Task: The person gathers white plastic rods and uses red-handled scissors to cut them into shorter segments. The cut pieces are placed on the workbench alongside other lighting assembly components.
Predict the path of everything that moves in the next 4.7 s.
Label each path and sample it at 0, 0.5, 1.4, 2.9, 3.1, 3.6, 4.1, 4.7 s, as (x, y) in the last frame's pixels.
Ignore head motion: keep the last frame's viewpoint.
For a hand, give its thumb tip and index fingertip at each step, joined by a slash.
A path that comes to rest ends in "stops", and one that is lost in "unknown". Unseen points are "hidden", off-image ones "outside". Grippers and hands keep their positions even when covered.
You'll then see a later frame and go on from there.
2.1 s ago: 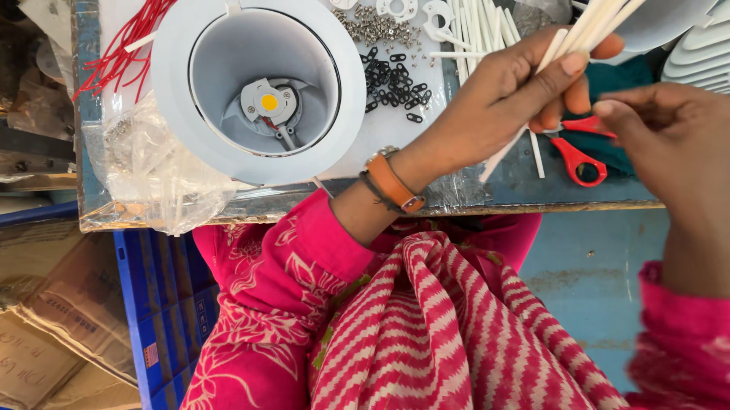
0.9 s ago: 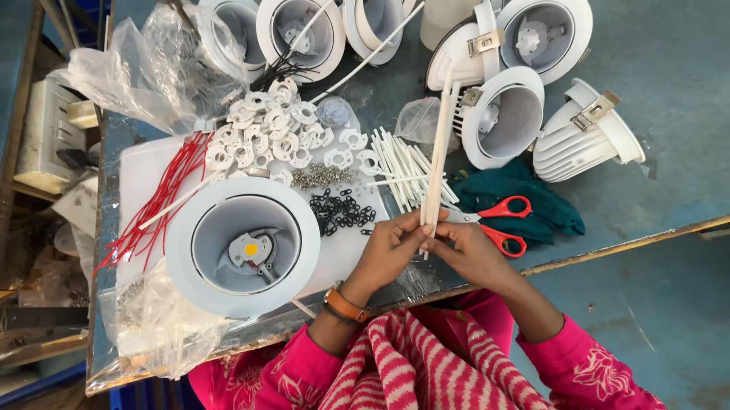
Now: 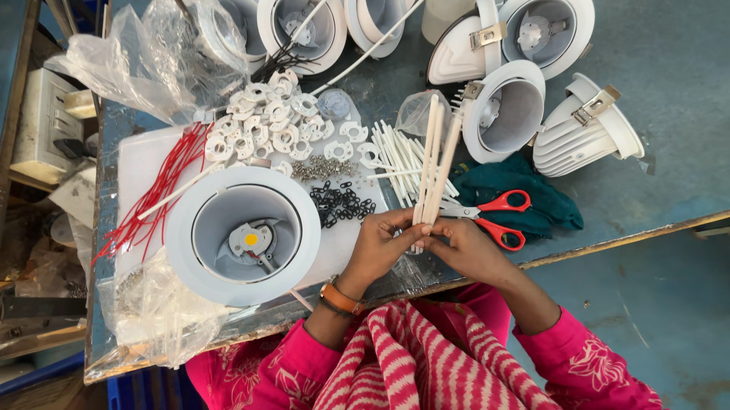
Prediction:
bundle of long white plastic rods: (435, 171) (448, 173) (451, 176) (436, 166) (442, 172) (448, 174) (447, 175) (452, 183)
left hand: (425, 227)/(433, 216) (430, 228)/(437, 221) (432, 225)/(439, 211) (444, 192)/(454, 191) (450, 195)/(460, 193) (456, 202)/(463, 192) (455, 202)/(462, 192) (447, 207)/(465, 205)
right hand: (421, 245)/(416, 239) (422, 249)/(418, 241) (425, 242)/(419, 234) (446, 287)/(438, 254) (437, 279)/(430, 258) (438, 280)/(431, 259) (439, 278)/(433, 256) (438, 292)/(433, 274)

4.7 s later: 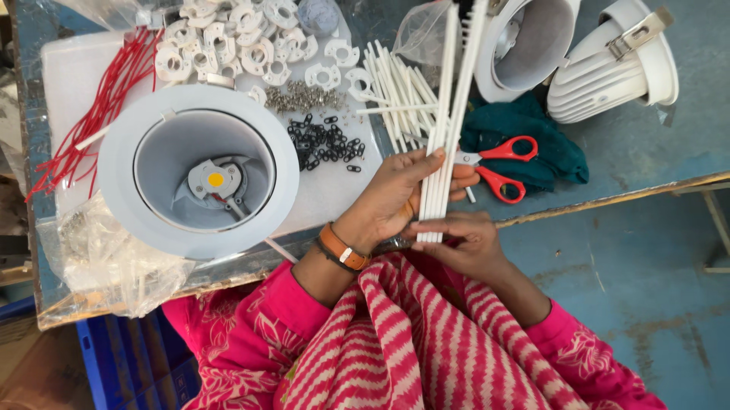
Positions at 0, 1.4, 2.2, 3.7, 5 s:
red-handled scissors: (479, 161) (479, 161) (479, 161) (516, 268) (453, 258)
bundle of long white plastic rods: (446, 128) (440, 136) (427, 103) (438, 218) (410, 228)
left hand: (438, 155)/(457, 154) (444, 162)/(460, 164) (420, 153)/(436, 160) (430, 237)/(432, 253) (406, 241)/(403, 256)
right hand: (420, 245)/(416, 227) (424, 260)/(416, 242) (488, 201)/(493, 172) (556, 301)/(508, 298) (461, 292)/(484, 304)

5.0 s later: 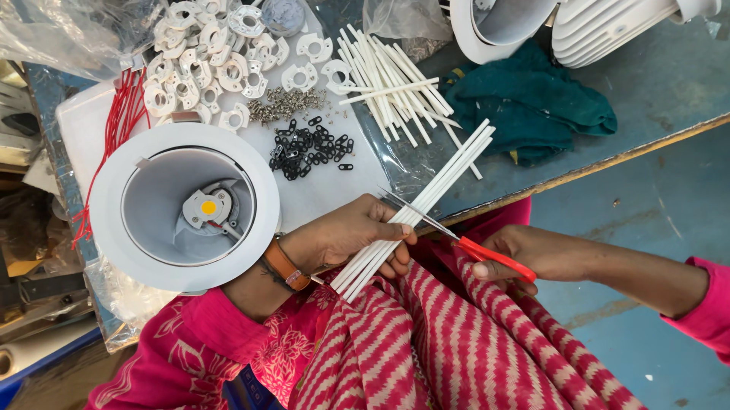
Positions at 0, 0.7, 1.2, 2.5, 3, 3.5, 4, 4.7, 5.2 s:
red-handled scissors: (459, 239) (451, 239) (448, 235) (442, 232) (443, 233) (444, 234) (441, 234) (492, 143) (527, 149)
bundle of long white plastic rods: (413, 213) (412, 210) (407, 206) (405, 206) (409, 207) (404, 207) (402, 208) (379, 183) (377, 91)
left hand: (409, 228)/(411, 243) (405, 228)/(407, 242) (401, 222)/(404, 236) (404, 219)/(406, 236) (408, 223)/(408, 239) (403, 223)/(405, 239) (400, 221)/(402, 237) (399, 150)/(408, 160) (368, 40)/(373, 42)
right hand: (474, 271)/(505, 279) (463, 275)/(497, 282) (462, 272)/(488, 282) (456, 267)/(476, 273) (461, 265)/(472, 273) (463, 270)/(480, 273) (459, 269)/(475, 275) (517, 177)/(466, 199) (553, 182)/(482, 197)

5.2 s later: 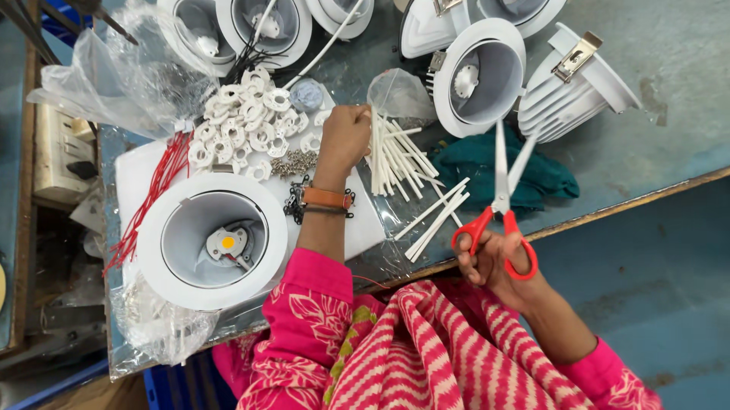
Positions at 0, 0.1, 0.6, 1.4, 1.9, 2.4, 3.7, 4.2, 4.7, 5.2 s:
red-handled scissors: (502, 205) (511, 206) (518, 206) (549, 186) (485, 160) stops
bundle of short white rod pieces: (436, 220) (436, 220) (436, 220) (424, 198) (413, 175) (432, 191) (416, 185) (418, 193) stops
left hand: (369, 114)/(374, 115) (377, 124)/(375, 129) (379, 126)/(373, 128) (434, 195)/(429, 204) (423, 185)/(436, 186) (431, 208)/(434, 189) (423, 196)/(437, 185) (420, 189)/(432, 182) (422, 194)/(434, 184) (429, 194)/(440, 188)
right hand: (525, 234)/(467, 247) (532, 237)/(472, 249) (532, 238)/(475, 248) (514, 219)/(524, 195) (511, 154)/(520, 149) (427, 200)/(419, 180) (439, 257)/(430, 221) (430, 252)/(421, 228) (432, 252)/(428, 224) (432, 253)/(425, 231)

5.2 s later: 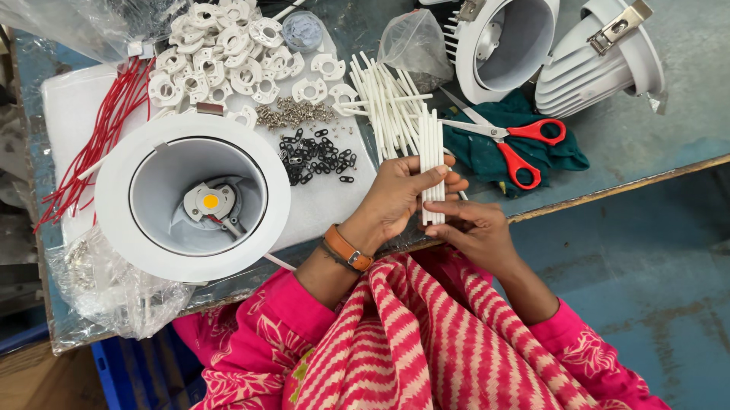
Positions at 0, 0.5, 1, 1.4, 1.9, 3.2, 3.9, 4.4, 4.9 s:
bundle of short white rod pieces: (432, 167) (444, 165) (447, 181) (449, 176) (445, 183) (444, 186) (454, 190) stops
left hand: (443, 168)/(451, 162) (454, 169)/(465, 165) (454, 166)/(475, 168) (454, 163)/(476, 165) (458, 168)/(474, 183) (450, 162)/(467, 173) (465, 173)/(486, 183) (463, 172)/(484, 182) (461, 176)/(479, 189)
right hand: (434, 228)/(429, 205) (434, 226)/(432, 209) (438, 249)/(436, 222) (436, 243)/(434, 219) (434, 245)/(430, 226) (449, 252)/(442, 225) (441, 262)/(442, 236) (441, 258)/(443, 236) (438, 265)/(441, 240)

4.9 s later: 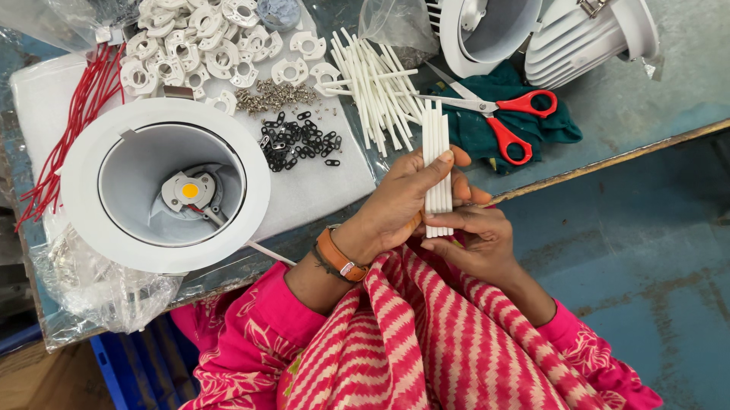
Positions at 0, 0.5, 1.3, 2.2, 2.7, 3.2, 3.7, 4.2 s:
red-handled scissors: (489, 109) (489, 109) (489, 109) (489, 109) (522, 142) (552, 133) (471, 249) (449, 247)
bundle of short white rod pieces: (437, 170) (433, 185) (427, 189) (401, 203) (383, 205) (384, 214) (373, 237) (362, 249)
left hand: (446, 152)/(465, 164) (434, 157)/(462, 154) (427, 161)/(450, 167) (412, 180)/(425, 199) (398, 185)/(407, 212) (408, 193)/(410, 220) (403, 219)/(397, 246) (391, 233)/(387, 257)
right hand: (427, 244)/(429, 218) (426, 249)/(426, 226) (424, 251)/(421, 231) (506, 161)/(530, 105) (550, 182)/(546, 158) (536, 190)/(511, 188) (497, 293)/(464, 276) (452, 288)/(454, 290)

